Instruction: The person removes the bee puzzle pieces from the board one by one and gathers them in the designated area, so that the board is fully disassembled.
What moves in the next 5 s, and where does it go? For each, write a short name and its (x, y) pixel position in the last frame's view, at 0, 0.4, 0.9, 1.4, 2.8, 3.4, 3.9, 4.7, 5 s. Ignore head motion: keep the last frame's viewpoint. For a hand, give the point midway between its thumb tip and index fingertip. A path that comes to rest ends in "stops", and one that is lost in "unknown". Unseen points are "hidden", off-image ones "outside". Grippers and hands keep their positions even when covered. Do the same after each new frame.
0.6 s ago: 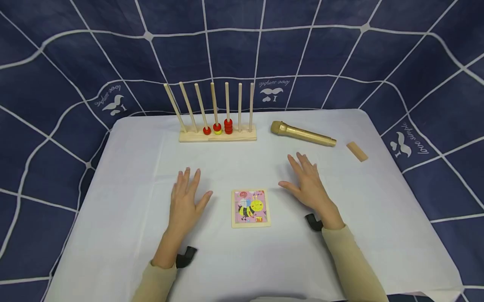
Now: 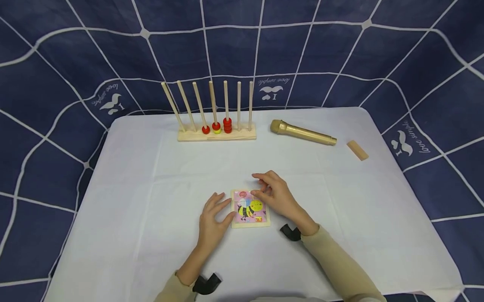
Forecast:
pink corner puzzle piece with red flower: (240, 196) (240, 196) (240, 196) (239, 196) (239, 196) (247, 187) (285, 169) stops
right hand: (250, 186) (241, 192) (238, 196) (237, 198) (237, 198) (249, 186) (285, 166) (269, 173) (249, 187)

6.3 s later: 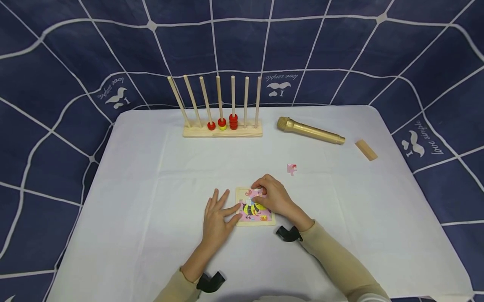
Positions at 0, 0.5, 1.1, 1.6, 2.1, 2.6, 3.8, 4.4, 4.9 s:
pink edge puzzle piece: (254, 193) (254, 192) (254, 193) (254, 192) (300, 165) (304, 169) stops
right hand: (250, 196) (250, 196) (252, 193) (253, 191) (302, 162) (308, 165) (265, 187) (260, 194) (260, 195)

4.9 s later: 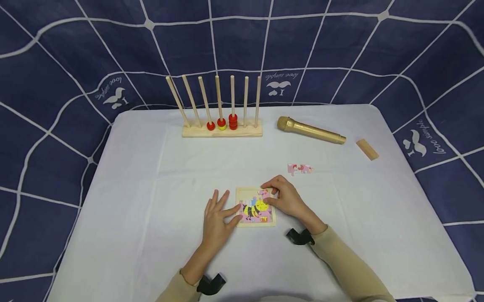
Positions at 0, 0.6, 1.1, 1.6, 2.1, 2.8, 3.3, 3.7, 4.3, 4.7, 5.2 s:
pink corner puzzle piece with yellow tab: (265, 194) (265, 193) (279, 184) (324, 165) (319, 169) stops
right hand: (261, 196) (261, 197) (278, 185) (325, 162) (322, 168) (323, 166) (307, 168) (269, 184) (244, 205) (243, 208) (244, 209)

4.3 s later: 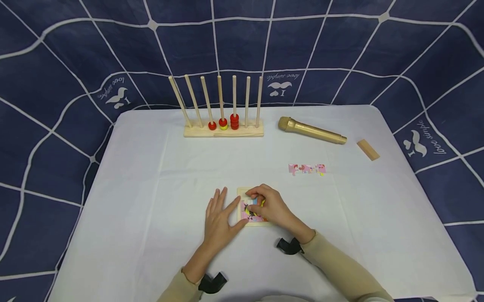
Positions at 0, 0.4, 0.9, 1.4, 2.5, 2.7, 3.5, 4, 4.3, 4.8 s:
pink puzzle piece with bee tail: (245, 206) (245, 206) (246, 205) (246, 205) (298, 175) (298, 179) stops
right hand: (245, 204) (245, 207) (245, 208) (246, 208) (301, 173) (300, 177) (298, 179) (298, 178) (283, 181) (253, 202)

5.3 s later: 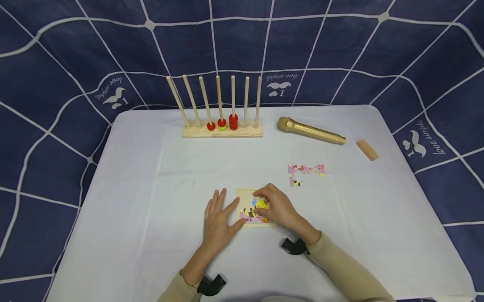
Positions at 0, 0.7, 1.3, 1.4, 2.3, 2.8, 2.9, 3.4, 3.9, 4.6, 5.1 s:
puzzle piece with blue wing and bee stripes: (255, 205) (256, 205) (255, 205) (256, 205) (306, 176) (308, 179) stops
right hand: (252, 206) (252, 208) (251, 207) (252, 206) (307, 173) (310, 176) (309, 177) (311, 178) (311, 178) (297, 181) (269, 197)

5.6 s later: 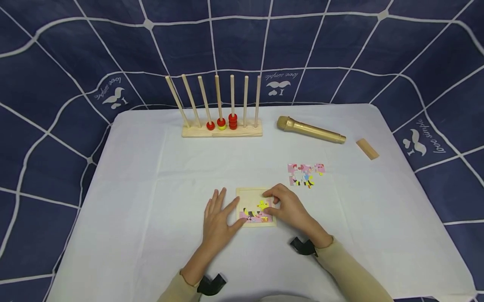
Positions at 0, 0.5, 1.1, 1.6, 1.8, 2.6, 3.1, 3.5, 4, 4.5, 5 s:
puzzle piece with yellow bee face: (264, 205) (265, 204) (265, 205) (275, 197) (297, 185) (321, 178) (320, 179) (320, 179) (320, 179) (320, 179) hidden
right hand: (261, 206) (261, 209) (262, 207) (273, 196) (295, 182) (324, 174) (324, 176) (325, 176) (325, 177) (326, 175) (291, 178)

